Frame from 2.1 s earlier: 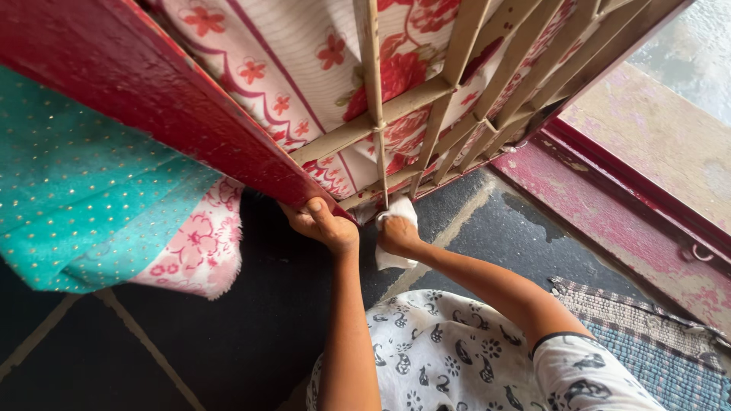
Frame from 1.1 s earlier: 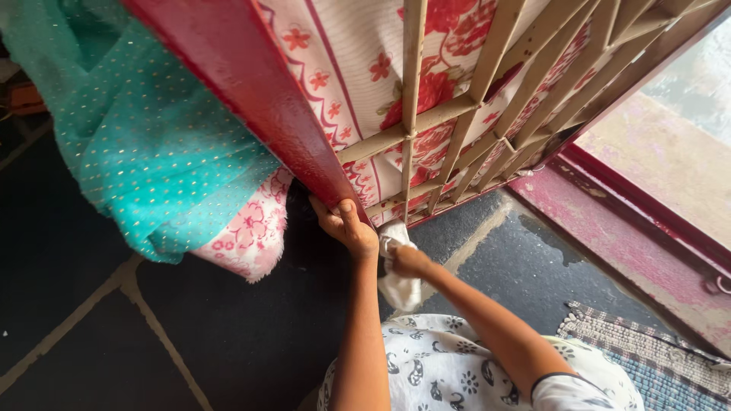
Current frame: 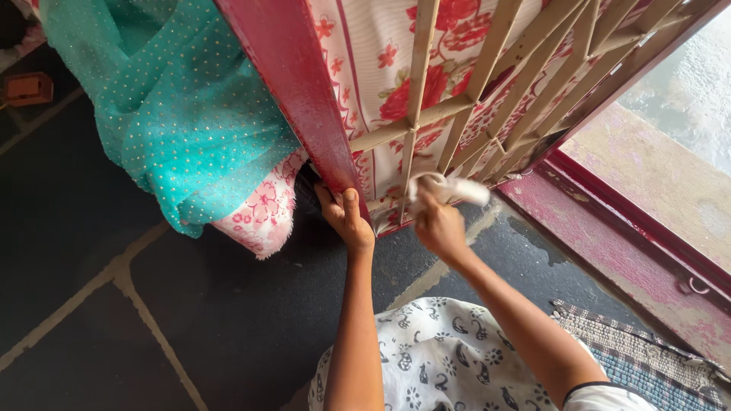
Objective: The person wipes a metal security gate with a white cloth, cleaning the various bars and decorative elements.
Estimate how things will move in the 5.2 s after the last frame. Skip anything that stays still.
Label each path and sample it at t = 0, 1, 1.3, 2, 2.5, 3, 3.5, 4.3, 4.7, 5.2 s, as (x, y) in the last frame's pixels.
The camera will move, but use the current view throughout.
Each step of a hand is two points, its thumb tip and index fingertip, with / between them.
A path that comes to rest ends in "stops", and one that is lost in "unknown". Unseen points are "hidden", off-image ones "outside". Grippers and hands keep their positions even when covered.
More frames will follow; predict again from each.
white cloth: (448, 190) (407, 198) (370, 191) (371, 201) (372, 171) (446, 142) (431, 170) (407, 186) (449, 167) (428, 162)
left hand: (350, 190)/(333, 169) (344, 202)/(343, 183) (338, 204)/(341, 175) (325, 200)/(338, 175) (317, 197)/(329, 169) (318, 192)/(331, 171) (322, 191)/(342, 179) (321, 196)/(336, 172) (319, 195)/(333, 175) (317, 200)/(330, 184)
right hand: (427, 211)/(422, 187) (394, 219)/(384, 204) (361, 216)/(350, 184) (359, 225)/(345, 198) (373, 186)/(364, 181) (403, 154)/(417, 123) (420, 179)/(424, 158) (389, 195)/(389, 183) (471, 163)/(484, 144) (433, 151)/(453, 129)

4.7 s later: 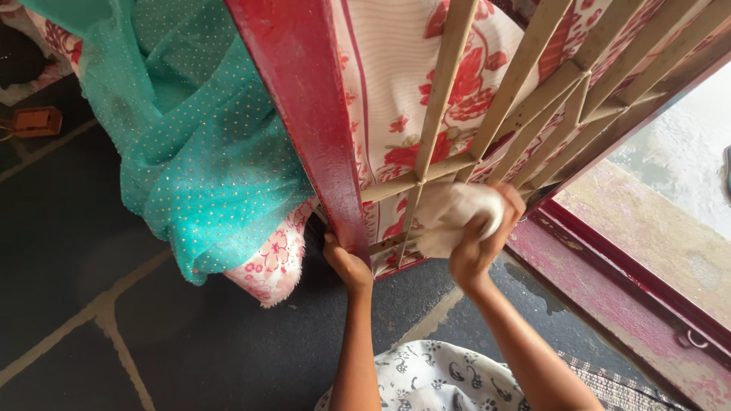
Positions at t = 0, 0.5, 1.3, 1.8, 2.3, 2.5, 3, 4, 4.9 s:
white cloth: (457, 215) (435, 207) (536, 83) (499, 148) (567, 122) (547, 125) (542, 111) (468, 212) (480, 210)
left hand: (327, 236)/(341, 216) (324, 240)/(337, 224) (325, 239)/(346, 228) (327, 239)/(346, 229) (327, 239)/(347, 230) (326, 240)/(342, 231) (321, 242)/(340, 231) (321, 246)/(332, 232) (319, 241)/(337, 234)
right hand: (478, 212)/(490, 194) (439, 197)/(459, 178) (526, 91)/(545, 65) (479, 159)/(487, 140) (565, 134)/(601, 109) (531, 129)/(569, 112) (515, 135)/(527, 110) (446, 252)/(443, 223) (468, 221)/(469, 206)

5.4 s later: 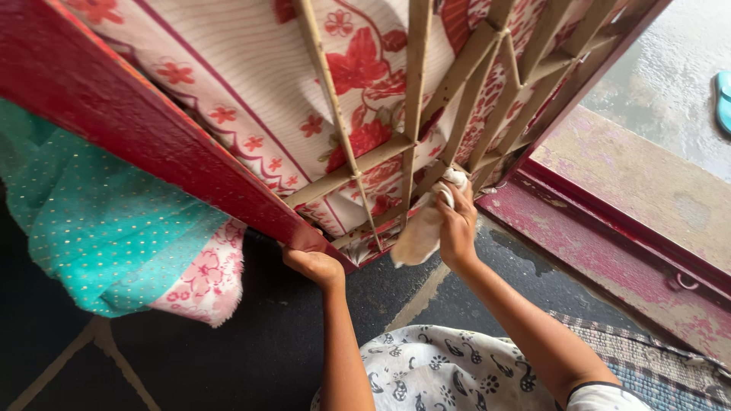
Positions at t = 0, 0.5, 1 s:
white cloth: (427, 221) (446, 215) (444, 215)
right hand: (440, 201)/(433, 184) (446, 216)/(456, 189) (453, 194)/(447, 175)

